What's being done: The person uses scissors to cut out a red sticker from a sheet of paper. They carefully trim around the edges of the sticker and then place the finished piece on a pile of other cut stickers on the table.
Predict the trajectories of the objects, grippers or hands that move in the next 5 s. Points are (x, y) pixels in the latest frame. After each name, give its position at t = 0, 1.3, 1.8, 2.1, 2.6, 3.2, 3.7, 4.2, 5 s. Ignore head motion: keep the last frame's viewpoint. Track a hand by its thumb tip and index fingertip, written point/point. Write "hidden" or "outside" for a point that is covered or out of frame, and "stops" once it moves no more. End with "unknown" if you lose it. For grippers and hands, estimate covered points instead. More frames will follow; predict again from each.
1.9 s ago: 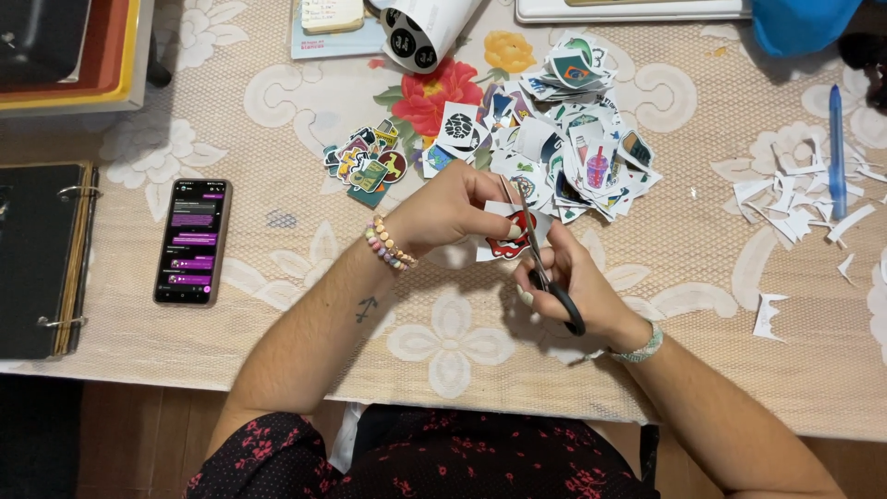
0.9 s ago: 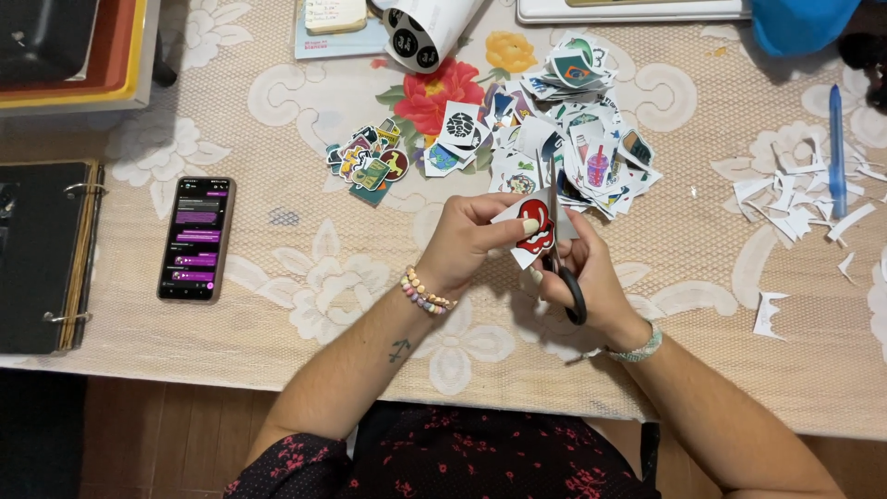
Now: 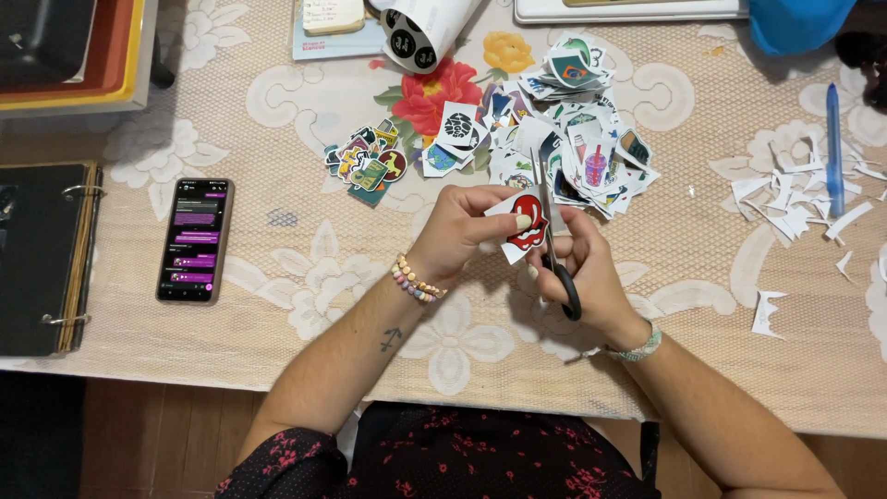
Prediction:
red lips-and-tongue sticker: (525, 223) (525, 219) (531, 219) (529, 218) (524, 216) (511, 214) stops
left hand: (532, 228)/(526, 226) (528, 216)/(525, 230) (543, 216)/(540, 225) (534, 218)/(529, 228) (531, 215)/(521, 225) (519, 218)/(514, 217) (543, 203)/(527, 217) (548, 217)/(540, 206) (542, 217)/(537, 210)
right hand: (528, 271)/(540, 213) (527, 267)/(555, 217) (534, 267)/(560, 214) (534, 267)/(563, 225) (532, 267)/(555, 235) (534, 274)/(549, 244) (524, 273)/(549, 244) (530, 264)/(548, 243) (522, 274)/(532, 266)

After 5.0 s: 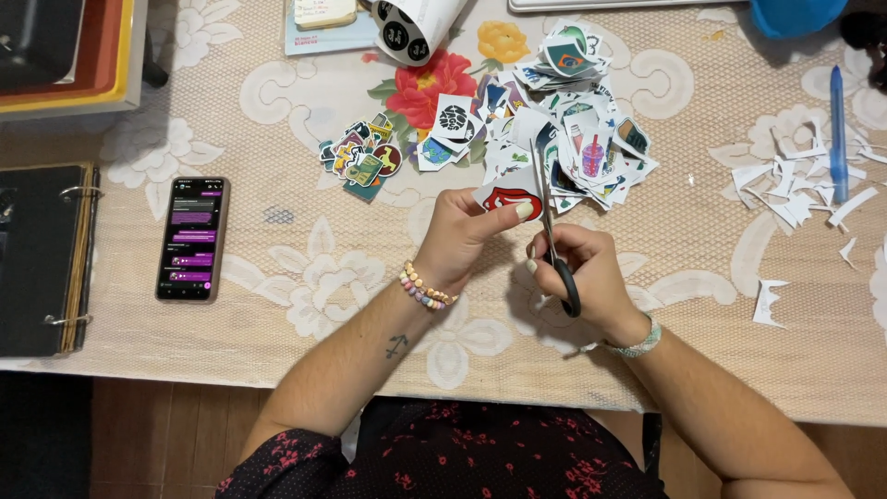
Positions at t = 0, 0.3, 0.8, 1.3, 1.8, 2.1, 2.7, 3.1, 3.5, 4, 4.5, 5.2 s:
left hand: (536, 210)/(531, 203) (535, 208)/(530, 199) (516, 213)/(511, 216) (526, 217)/(521, 214) (527, 210)/(521, 205) (530, 211)/(522, 207) (521, 221)/(517, 215) (531, 221)/(526, 215) (530, 220)/(523, 216) (532, 223)/(525, 219) (528, 223)/(525, 215) (531, 213)/(527, 211)

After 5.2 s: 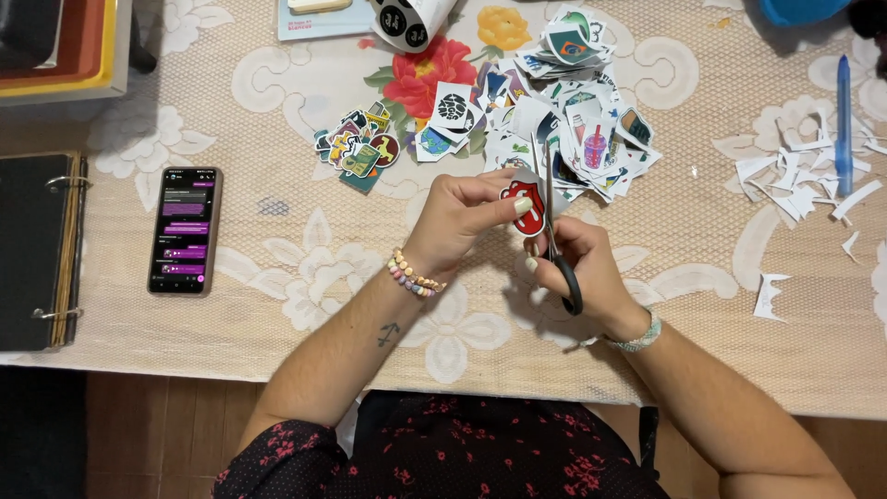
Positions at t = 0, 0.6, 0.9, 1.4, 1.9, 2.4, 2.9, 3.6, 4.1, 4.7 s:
left hand: (532, 206)/(528, 203) (527, 204)/(520, 202) (525, 208)/(518, 206) (528, 212)/(520, 212) (525, 214)/(517, 213) (527, 186)/(527, 188) (536, 192)/(532, 192) (535, 198)/(533, 196) (538, 202)/(534, 200) (544, 217)/(537, 217)
right hand: (522, 259)/(534, 250) (515, 269)/(527, 261) (515, 272)/(524, 263) (518, 271)/(528, 263) (514, 270)/(525, 259) (520, 260)/(532, 253) (525, 251)/(536, 244) (524, 250)/(535, 245) (525, 248)/(533, 242) (532, 243)/(540, 239)

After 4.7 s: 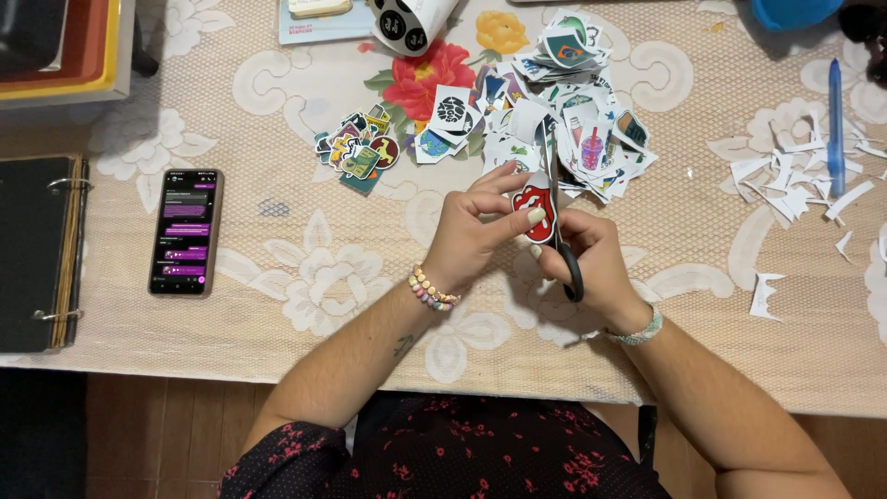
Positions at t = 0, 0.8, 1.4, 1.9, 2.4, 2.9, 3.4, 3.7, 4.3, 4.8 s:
red lips-and-tongue sticker: (535, 213) (517, 198) (508, 192) (509, 199) (508, 200) (508, 199) (510, 202) (515, 202) stops
left hand: (542, 217)/(535, 217) (518, 188)/(516, 197) (508, 179)/(508, 189) (525, 203)/(520, 202) (523, 202)/(518, 201) (522, 202)/(517, 200) (525, 208)/(518, 208) (525, 206)/(517, 209) stops
right hand: (530, 243)/(538, 239) (523, 249)/(534, 244) (523, 256)/(532, 249) (514, 268)/(524, 260) (511, 270)/(521, 260) (521, 259)/(530, 254) (516, 264)/(525, 256) (517, 258)/(527, 252) (522, 256)/(533, 249) (525, 254)/(536, 250)

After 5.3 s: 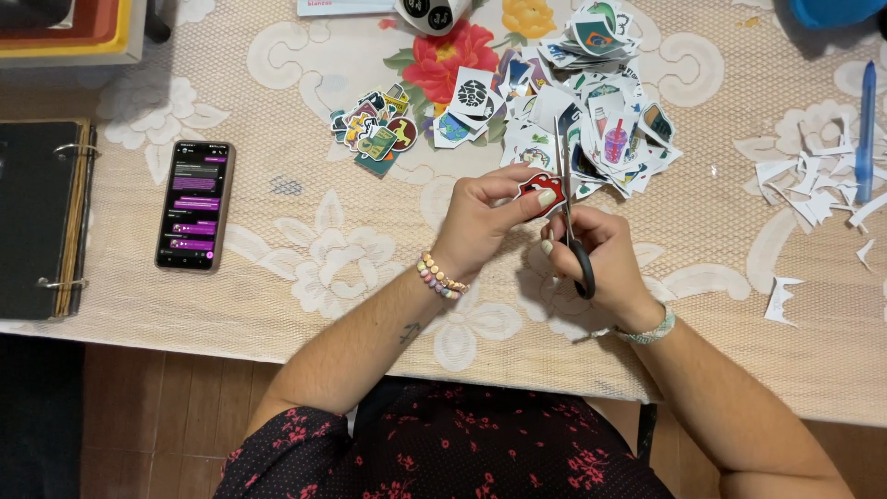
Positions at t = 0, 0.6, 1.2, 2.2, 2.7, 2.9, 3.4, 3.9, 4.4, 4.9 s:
black-handled scissors: (567, 220) (568, 222) (566, 221) (560, 223) (611, 192) (623, 187) (662, 151) outside (867, 146) (846, 143)
red lips-and-tongue sticker: (541, 194) (541, 199) (533, 195) (520, 186) (527, 191) (533, 195) (542, 199) (548, 207) (488, 137) (364, 130)
curved white paper offcut: hidden hidden hidden hidden hidden hidden (610, 176) (674, 149) (732, 125) (732, 125)
left hand: (552, 198)/(547, 199) (553, 206)/(548, 204) (545, 201)/(539, 202) (532, 180)/(529, 183) (539, 189)/(537, 191) (545, 196)/(543, 199) (551, 202)/(550, 207) (552, 210)/(556, 198) (488, 141)/(493, 128) (362, 124)/(360, 105)
right hand: (538, 244)/(550, 239) (536, 245)/(549, 239) (538, 244)/(549, 237) (543, 249)/(548, 243) (562, 216)/(583, 210) (566, 204)/(592, 209) (606, 171)/(632, 171) outside (848, 134)/(861, 131) (814, 116)/(875, 121)

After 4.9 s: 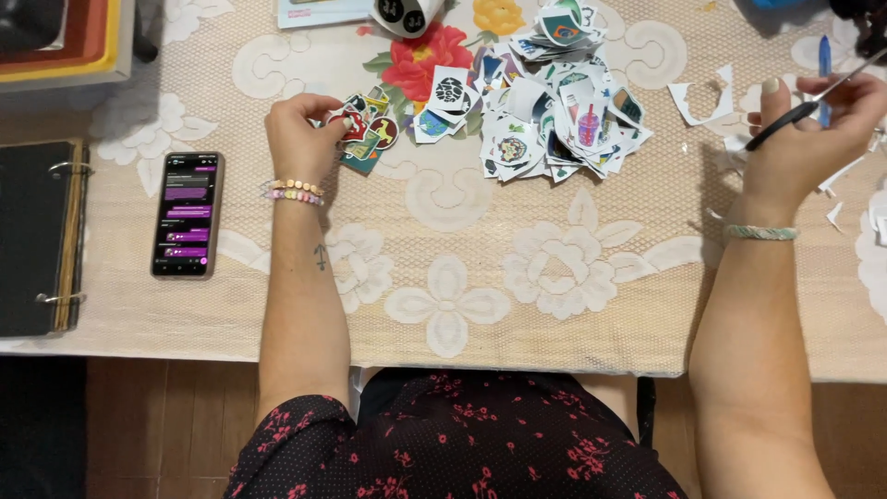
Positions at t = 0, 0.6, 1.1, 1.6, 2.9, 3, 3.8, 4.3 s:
black-handled scissors: (807, 105) (747, 92) (840, 107) outside (825, 91) (836, 105) (527, 218) (460, 205)
curved white paper offcut: (701, 101) (692, 104) (785, 137) outside hidden hidden outside outside
left hand: (346, 123)/(343, 105) (335, 103)/(337, 103) (335, 100)/(338, 96) (341, 99)/(344, 94) (336, 97)/(340, 96) (337, 96)/(341, 95) (522, 184)/(539, 213) (464, 184)/(470, 196)
right hand: (776, 83)/(831, 81) (724, 106)/(738, 96) (815, 119)/(819, 112) outside (794, 118)/(808, 106) (805, 129)/(815, 121) (573, 263)/(542, 219) (823, 110)/(828, 117)

